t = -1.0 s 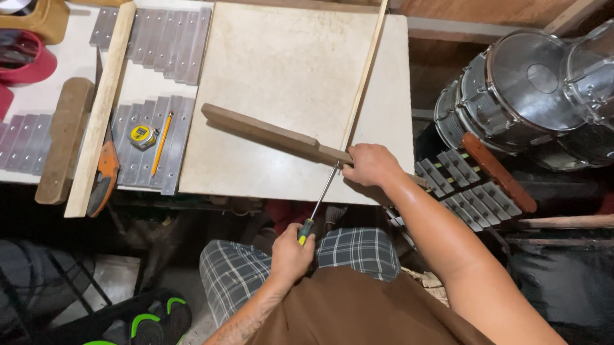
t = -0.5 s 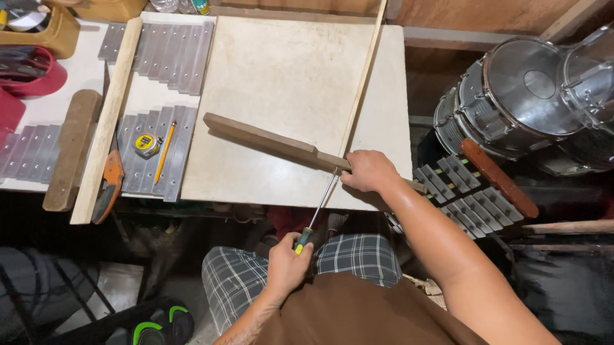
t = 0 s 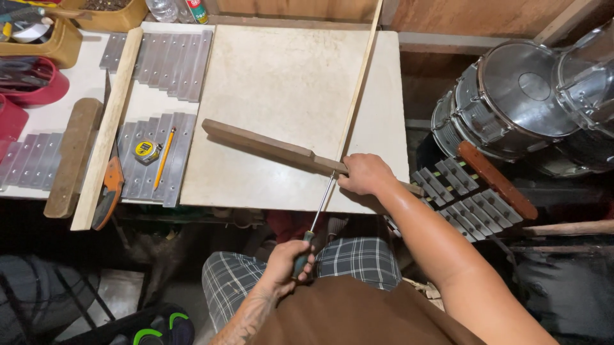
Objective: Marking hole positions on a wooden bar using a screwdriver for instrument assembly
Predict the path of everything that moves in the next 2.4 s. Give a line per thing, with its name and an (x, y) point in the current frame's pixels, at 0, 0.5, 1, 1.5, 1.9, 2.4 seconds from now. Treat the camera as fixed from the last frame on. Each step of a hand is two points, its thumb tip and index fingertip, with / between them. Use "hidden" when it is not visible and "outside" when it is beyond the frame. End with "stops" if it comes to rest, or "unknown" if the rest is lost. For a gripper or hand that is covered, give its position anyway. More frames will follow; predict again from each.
left hand: (306, 244)/(311, 249) (317, 251)/(309, 249) (310, 249)/(309, 254) (310, 247)/(315, 250) (303, 240)/(310, 246) (306, 246)/(303, 249)

